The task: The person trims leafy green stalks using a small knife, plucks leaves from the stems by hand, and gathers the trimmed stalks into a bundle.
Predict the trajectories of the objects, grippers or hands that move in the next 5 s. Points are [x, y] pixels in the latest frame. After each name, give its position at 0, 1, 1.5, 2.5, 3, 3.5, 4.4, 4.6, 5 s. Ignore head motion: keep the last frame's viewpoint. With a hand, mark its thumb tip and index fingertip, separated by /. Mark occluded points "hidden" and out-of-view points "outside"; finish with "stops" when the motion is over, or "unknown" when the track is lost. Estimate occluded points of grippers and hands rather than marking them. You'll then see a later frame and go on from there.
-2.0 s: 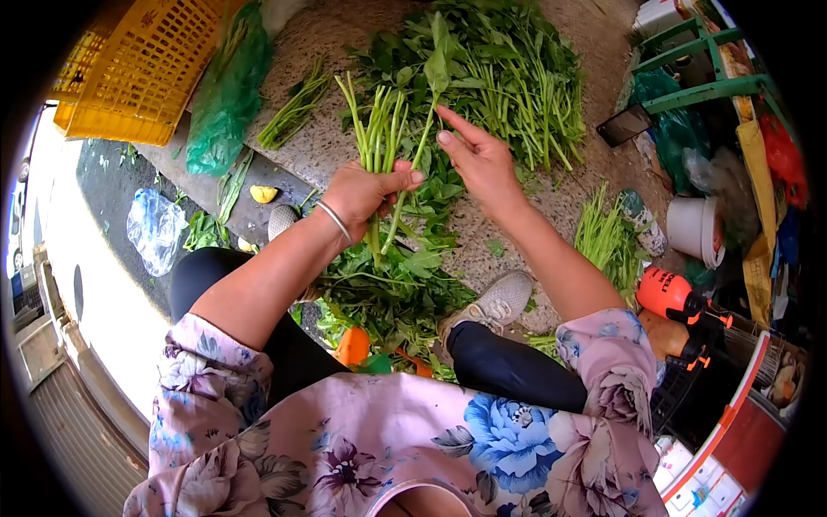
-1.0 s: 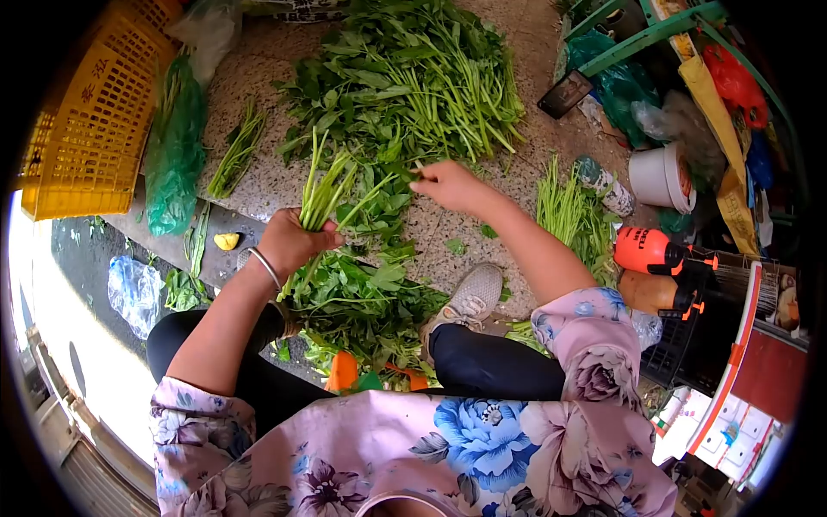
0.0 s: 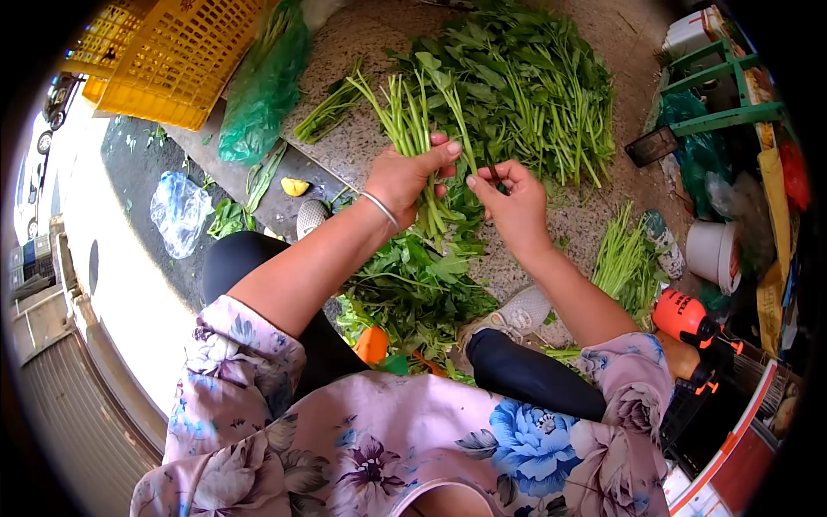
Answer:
bundle of trimmed green stalks: [413, 149] [408, 151] [417, 174] [404, 158] [411, 156] [426, 146] [422, 140] [410, 132] [431, 147]
small knife with a green handle: [496, 178] [496, 209] [496, 204] [590, 167] [577, 180] [495, 213] [483, 208] [489, 212] [501, 219]
thick leafy green stalk: hidden hidden hidden [571, 106] [567, 114] [458, 121] [448, 124] [444, 123] [467, 144]
left hand: [453, 146]/[445, 144] [444, 158]/[438, 153] [439, 207]/[435, 198] [426, 162]/[433, 163] [432, 156]/[438, 158] [458, 142]/[454, 144] [454, 151]/[444, 146] [443, 128]/[433, 129] [462, 150]/[457, 144]
right hand: [474, 180]/[482, 180] [489, 176]/[468, 185] [486, 176]/[467, 178] [593, 132]/[583, 136] [578, 169]/[564, 165] [465, 225]/[477, 209] [462, 212]/[467, 215] [484, 205]/[484, 214] [487, 194]/[468, 200]

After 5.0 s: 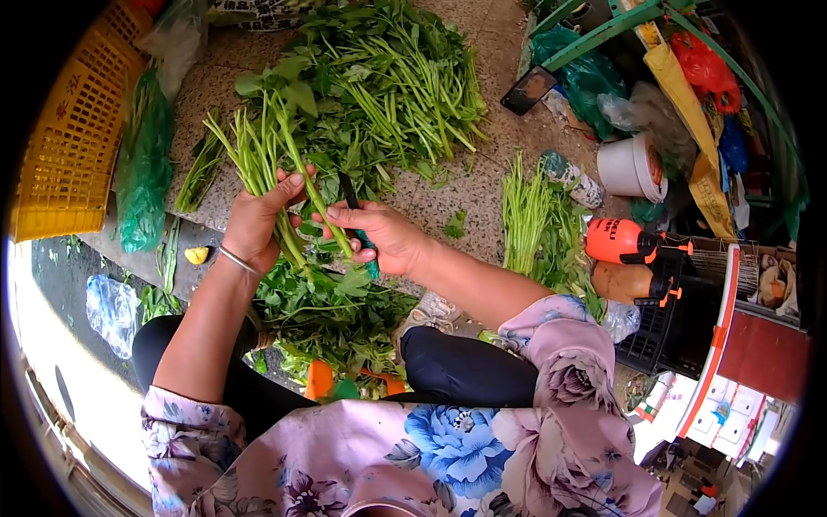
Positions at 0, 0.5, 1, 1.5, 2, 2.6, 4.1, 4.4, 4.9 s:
bundle of trimmed green stalks: [267, 185] [223, 172] [261, 190] [256, 192] [260, 200] [261, 207] [235, 208] [234, 202] [254, 203]
small knife with a green handle: [358, 226] [381, 287] [340, 216] [356, 220] [371, 223] [369, 183] [382, 162] [395, 134] [388, 181]
thick leafy green stalk: [300, 168] [248, 157] [286, 164] [285, 173] [299, 182] [299, 204] hidden hidden hidden
left hand: [296, 176]/[292, 172] [257, 157]/[254, 154] [290, 186]/[291, 177] [294, 195]/[286, 185] [297, 210]/[285, 199] [289, 236]/[278, 221] [260, 226]/[257, 219] [256, 198]/[259, 189] [274, 201]/[278, 195]
right hand: [333, 209]/[322, 220] [338, 254]/[346, 260] [323, 182]/[304, 172] [348, 207]/[355, 179] [329, 168]/[323, 150] [350, 154]/[339, 143] [367, 171]/[375, 166] [390, 141]/[398, 141] [372, 179]/[377, 181]

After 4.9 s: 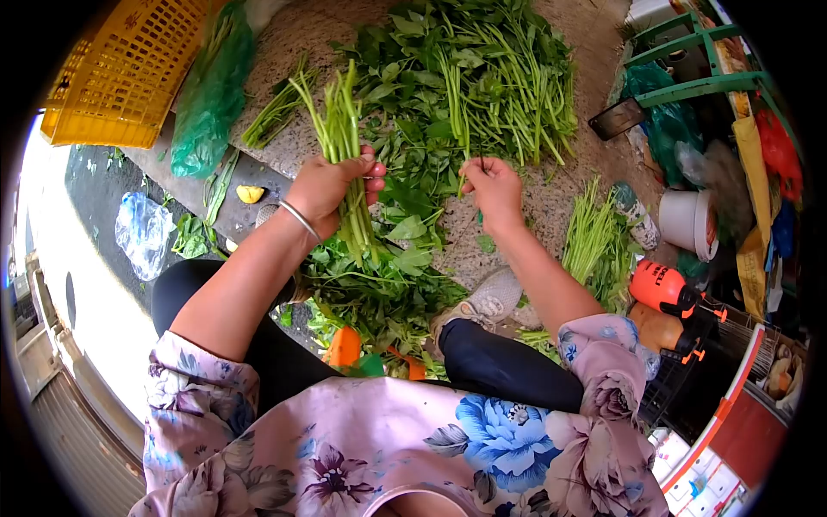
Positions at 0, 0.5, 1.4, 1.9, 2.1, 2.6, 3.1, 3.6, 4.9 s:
bundle of trimmed green stalks: [345, 155] [362, 163] [331, 157] [328, 138] [323, 139] [362, 135] [383, 143] [360, 165] [352, 175]
small knife with a green handle: [482, 171] hidden hidden hidden [456, 151] [454, 214] [463, 245] hidden [497, 244]
small bunch of leafy green stalks: hidden [432, 95] [432, 95] [429, 87] [421, 96] [413, 137] [410, 113] [367, 151] hidden
left hand: [370, 159]/[373, 154] [399, 173]/[393, 168] [359, 169]/[363, 158] [362, 144]/[363, 140] [354, 142]/[353, 139] [389, 139]/[389, 135] [423, 154]/[419, 134] [404, 196]/[394, 148] [391, 211]/[397, 157]
right hand: [467, 165]/[470, 167] [417, 195]/[415, 194] [438, 120]/[448, 122] [431, 99]/[440, 104] [426, 104]/[431, 109] [419, 160]/[427, 163] [420, 161]/[423, 156] [418, 155]/[444, 155] [500, 173]/[451, 169]

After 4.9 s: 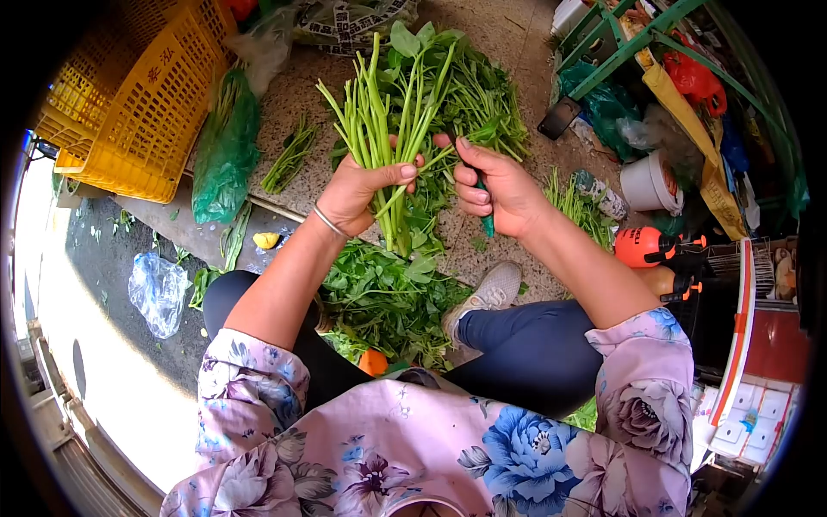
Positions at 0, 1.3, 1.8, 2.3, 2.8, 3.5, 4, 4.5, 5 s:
bundle of trimmed green stalks: [386, 155] [402, 164] [393, 165] [404, 190] [403, 186] [341, 184] [364, 174] [352, 175] [371, 197]
small knife with a green handle: [478, 184] [512, 151] [630, 259] [611, 253] [587, 246] hidden hidden hidden [486, 198]
thin leafy green stalk: [439, 158] [472, 139] [637, 223] hidden hidden hidden hidden hidden hidden
left hand: [413, 169]/[409, 144] [439, 189]/[425, 154] [420, 190]/[411, 163] [415, 216]/[413, 195] [423, 209]/[418, 187] [372, 203]/[369, 184] [373, 197]/[370, 181] [365, 199]/[361, 181] [380, 227]/[380, 209]
right hand: [468, 138]/[440, 148] [498, 120]/[493, 122] [642, 222]/[642, 226] [597, 330]/[594, 333] [590, 215]/[568, 216] [470, 131]/[466, 121] [437, 166]/[437, 134] [462, 153]/[456, 149] [459, 162]/[443, 171]

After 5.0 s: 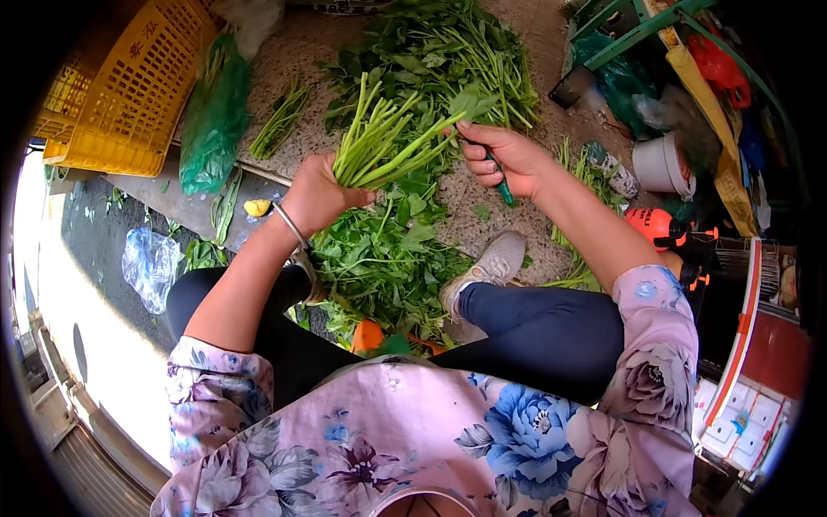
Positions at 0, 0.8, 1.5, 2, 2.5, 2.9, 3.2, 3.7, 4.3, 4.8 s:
bundle of trimmed green stalks: [362, 162] [328, 135] [377, 138] [376, 134] [373, 144] [370, 158] [371, 146] [366, 142] [359, 145] [374, 142]
small knife with a green handle: [494, 165] [472, 112] [446, 202] [439, 165] [451, 161] [462, 172] [440, 162] [449, 142] [443, 163] [440, 156]
left hand: [371, 195]/[372, 174] [347, 127]/[350, 120] [404, 135]/[403, 133] [406, 136]/[403, 132] [400, 160]/[392, 149] [395, 175]/[391, 165] [395, 155]/[395, 149] [388, 144]/[390, 137] [385, 139]/[385, 143] [402, 149]/[400, 145]
right hand: [463, 124]/[445, 133] [469, 115]/[472, 109] [418, 172]/[419, 177] [418, 135]/[408, 123] [443, 138]/[420, 143] [436, 151]/[425, 157] [433, 133]/[405, 143] [438, 143]/[445, 130] [421, 168]/[423, 167] [434, 124]/[410, 141]

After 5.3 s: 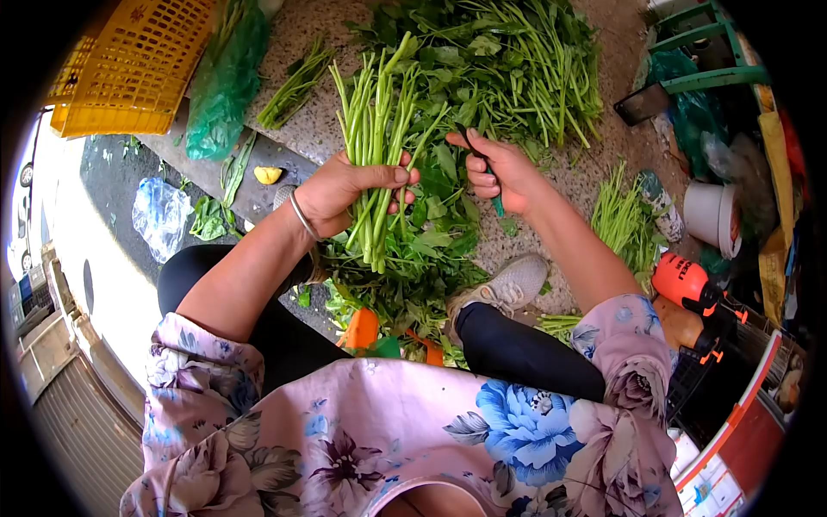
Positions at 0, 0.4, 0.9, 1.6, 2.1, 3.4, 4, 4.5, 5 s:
bundle of trimmed green stalks: [375, 155] [371, 154] [365, 153] [371, 152] [361, 148] [361, 143] [376, 164] [360, 164] [357, 143]
small knife with a green handle: [483, 165] [454, 176] [450, 179] [499, 105] [497, 180] hidden [464, 182] [488, 136] [505, 102]
left hand: [403, 176]/[409, 161] [398, 164]/[406, 152] [394, 154]/[404, 150] [396, 153]/[400, 144] [385, 143]/[390, 137] [393, 142]/[392, 136] [405, 191]/[405, 174] [383, 193]/[385, 180] [390, 148]/[389, 140]
right hand: [474, 128]/[453, 137] [459, 131]/[419, 138] [445, 142]/[416, 146] [481, 102]/[490, 107] [470, 145]/[476, 143] [432, 214]/[444, 223] [453, 146]/[434, 157] [470, 206]/[473, 189] [478, 100]/[483, 96]

